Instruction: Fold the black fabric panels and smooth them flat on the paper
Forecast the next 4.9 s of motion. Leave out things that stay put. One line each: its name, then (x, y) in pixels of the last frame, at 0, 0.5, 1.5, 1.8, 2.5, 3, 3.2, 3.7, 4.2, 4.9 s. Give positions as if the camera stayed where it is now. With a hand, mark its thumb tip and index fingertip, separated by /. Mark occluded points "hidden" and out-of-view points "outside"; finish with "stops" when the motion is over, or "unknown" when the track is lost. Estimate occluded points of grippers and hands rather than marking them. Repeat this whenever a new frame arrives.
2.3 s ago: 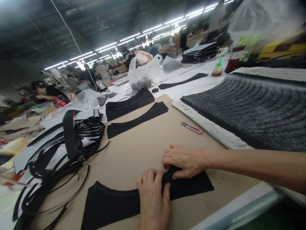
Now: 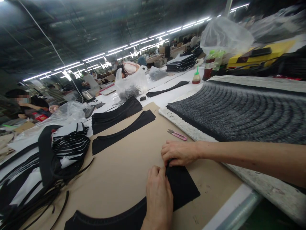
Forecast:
black curved fabric panel: (141, 214) (143, 213) (143, 209) (143, 209) (145, 208) (146, 207) (146, 209) (141, 215) (131, 222) outside
left hand: (161, 177)/(168, 170) (164, 186)/(167, 169) (163, 183)/(167, 167) (164, 182)/(167, 165) (165, 181)/(168, 164) (166, 182)/(169, 163) (167, 181)/(169, 163) (163, 184)/(166, 166) (156, 185)/(158, 171) (149, 195)/(156, 183)
right hand: (171, 167)/(168, 167) (174, 163)/(172, 168) (176, 162)/(171, 166) (178, 160)/(170, 164) (178, 160)/(171, 165) (181, 157)/(168, 160) (184, 161)/(169, 163) (185, 161)/(169, 161) (173, 169)/(159, 167) (169, 173)/(153, 173)

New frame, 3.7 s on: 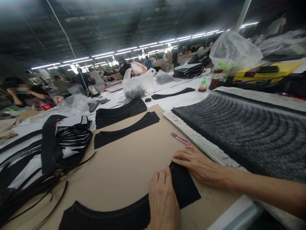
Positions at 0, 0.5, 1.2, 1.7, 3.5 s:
black curved fabric panel: (141, 213) (131, 218) (125, 227) (134, 208) (110, 191)
left hand: (164, 185)/(169, 167) (158, 185)/(160, 172) (150, 194)/(158, 182) (127, 218)/(133, 199) (80, 207)/(90, 193)
right hand: (188, 164)/(172, 163) (176, 171)/(162, 167) (171, 175)/(156, 173) (147, 200)/(137, 192) unknown

